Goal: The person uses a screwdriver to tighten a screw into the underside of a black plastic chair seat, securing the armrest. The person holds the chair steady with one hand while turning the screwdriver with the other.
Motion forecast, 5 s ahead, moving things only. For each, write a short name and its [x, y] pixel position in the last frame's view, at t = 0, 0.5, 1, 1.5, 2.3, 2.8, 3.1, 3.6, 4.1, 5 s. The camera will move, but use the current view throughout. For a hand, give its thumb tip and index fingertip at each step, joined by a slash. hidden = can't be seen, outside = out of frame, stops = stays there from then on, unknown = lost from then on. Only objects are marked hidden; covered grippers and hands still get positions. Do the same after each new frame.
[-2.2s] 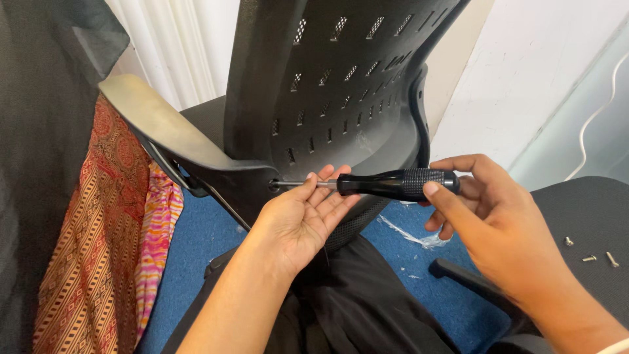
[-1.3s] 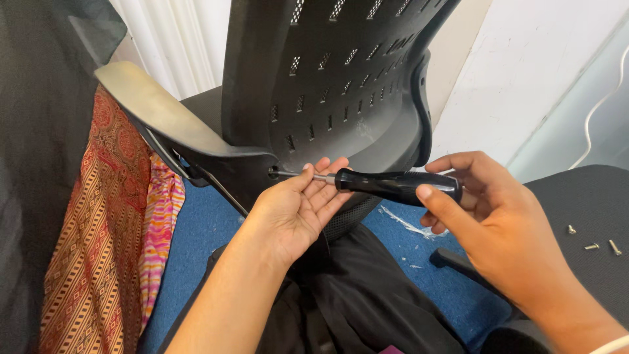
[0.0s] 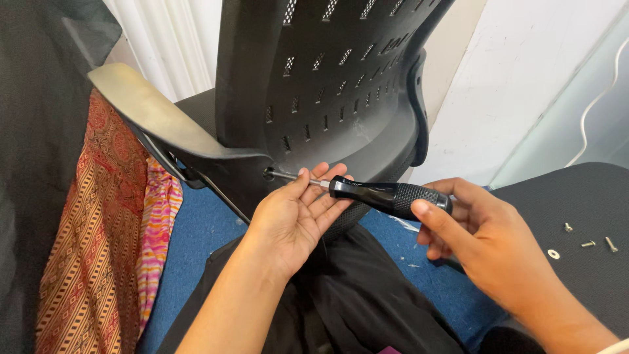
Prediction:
black-handled screwdriver: [371, 193] [368, 191] [369, 201] [370, 178] [371, 193] [367, 207] [369, 197] [367, 191] [367, 196] [363, 173]
left hand: [300, 168]/[328, 168] [294, 167]/[319, 162] [295, 171]/[319, 163] [308, 166]/[329, 165] [311, 173]/[335, 176] [315, 177]/[337, 186] [308, 171]/[335, 173] [300, 171]/[328, 167] [308, 173]/[328, 175] [304, 164]/[319, 166]
right hand: [418, 210]/[420, 198] [419, 225]/[408, 185] [413, 213]/[417, 199] [419, 200]/[431, 161] [422, 200]/[432, 201] [424, 213]/[419, 220] [413, 230]/[416, 195] [417, 210]/[417, 198] [419, 234]/[412, 188] [409, 202]/[420, 143]

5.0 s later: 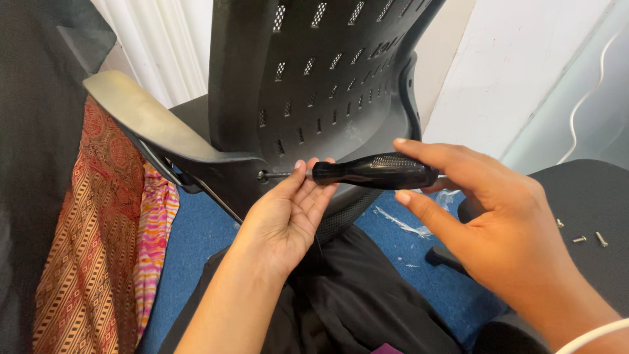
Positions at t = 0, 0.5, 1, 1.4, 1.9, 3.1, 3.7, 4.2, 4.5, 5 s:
black-handled screwdriver: [356, 172] [352, 155] [357, 159] [353, 152] [354, 162] [354, 191] [349, 201] [348, 191] [346, 192] [354, 191]
left hand: [297, 164]/[312, 166] [291, 157]/[313, 153] [294, 159]/[314, 149] [289, 160]/[309, 153] [288, 161]/[309, 155] [289, 168]/[314, 170] [287, 172]/[311, 164] [282, 169]/[307, 157] [281, 170]/[305, 158] [287, 171]/[310, 171]
right hand: [401, 200]/[410, 141] [406, 162]/[414, 128] [399, 157]/[413, 122] [405, 163]/[407, 121] [397, 156]/[401, 153] [388, 225]/[380, 183] [379, 199]/[389, 217] [378, 228]/[379, 190] [387, 194]/[394, 197] [393, 223]/[391, 185]

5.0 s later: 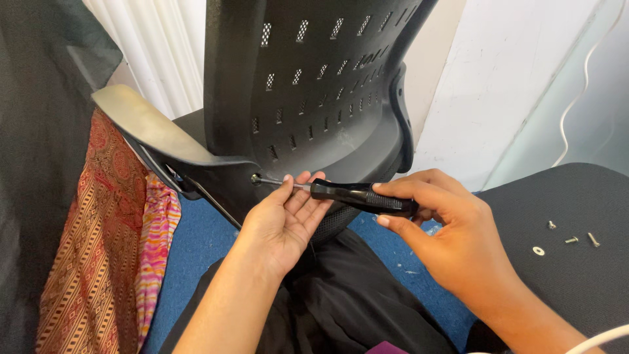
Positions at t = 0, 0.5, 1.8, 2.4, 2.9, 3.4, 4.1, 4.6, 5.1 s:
black-handled screwdriver: [347, 194] [349, 200] [344, 195] [344, 205] stops
right hand: [382, 221]/[379, 186] [377, 198]/[384, 202] [374, 223]/[366, 184] [376, 210]/[375, 207] [363, 229]/[368, 185] [372, 228]/[370, 190] [370, 220]/[368, 210] [379, 206]/[379, 212] [363, 234]/[363, 191]

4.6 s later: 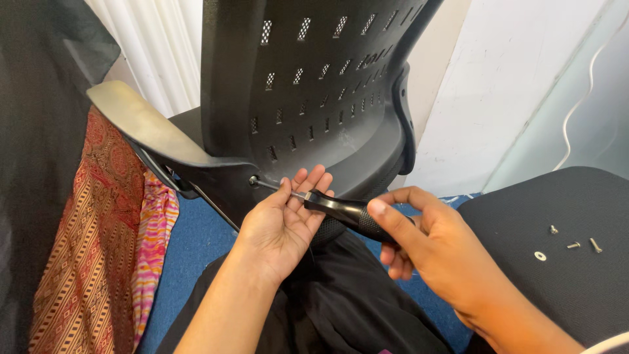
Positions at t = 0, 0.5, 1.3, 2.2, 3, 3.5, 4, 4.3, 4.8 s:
black-handled screwdriver: [341, 209] [341, 206] [340, 209] [344, 196] [342, 197] [342, 197] [342, 193] stops
left hand: [280, 180]/[305, 173] [278, 178]/[302, 172] [277, 177]/[302, 169] [277, 175]/[299, 166] [274, 176]/[295, 167] [273, 177]/[290, 168] [273, 172]/[294, 162] [281, 173]/[302, 174] [279, 174]/[301, 168]
right hand: [379, 208]/[379, 214] [362, 237]/[363, 193] [375, 219]/[385, 221] [382, 227]/[387, 193] [383, 210]/[384, 197] [383, 229]/[377, 188] [383, 215]/[379, 188] [388, 230]/[375, 190] [390, 195]/[392, 185]

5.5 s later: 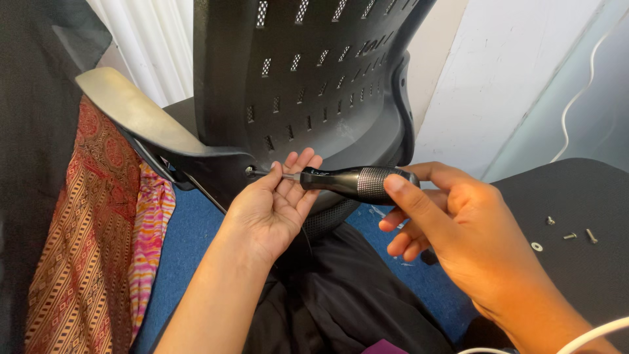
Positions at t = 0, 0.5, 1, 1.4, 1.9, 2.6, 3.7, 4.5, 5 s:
black-handled screwdriver: [340, 181] [332, 192] [337, 197] [337, 196] [338, 196] [341, 186] [340, 187] [336, 203] [335, 198]
left hand: [271, 163]/[295, 155] [267, 167]/[293, 158] [274, 170]/[294, 162] [274, 168]/[296, 159] [278, 165]/[299, 161] [278, 163]/[304, 165] [275, 167]/[302, 160] [273, 168]/[301, 164] [268, 169]/[296, 162]
right hand: [396, 182]/[389, 183] [376, 234]/[370, 180] [377, 241]/[371, 184] [378, 211]/[378, 197] [380, 231]/[364, 194] [383, 221]/[375, 176] [382, 222]/[370, 187] [382, 246]/[375, 194] [371, 218]/[378, 198]

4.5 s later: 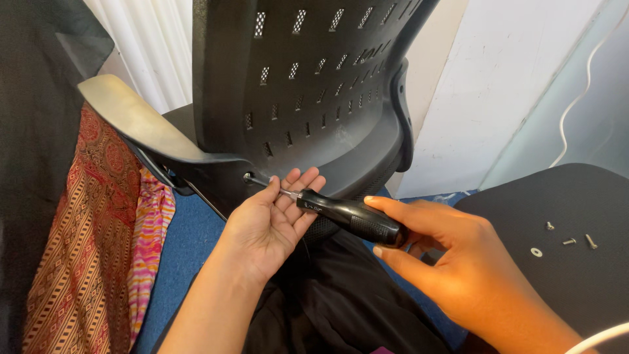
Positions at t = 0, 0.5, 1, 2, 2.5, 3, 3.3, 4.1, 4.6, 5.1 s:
black-handled screwdriver: [334, 210] [334, 206] [337, 195] [323, 212] [333, 207] stops
left hand: [272, 176]/[300, 171] [266, 177]/[295, 170] [288, 175]/[310, 173] [274, 179]/[302, 182] [279, 182]/[302, 181] [286, 177]/[311, 180] [287, 181]/[305, 180] [289, 177]/[307, 180] [286, 176]/[308, 175] [288, 179]/[307, 183]
right hand: [381, 254]/[373, 202] [369, 227]/[377, 206] [378, 232]/[370, 197] [354, 255]/[360, 220] [365, 235]/[382, 196] [377, 242]/[370, 214] [370, 253]/[357, 223] [372, 252]/[357, 204] [367, 227]/[375, 205] [369, 245]/[362, 210]

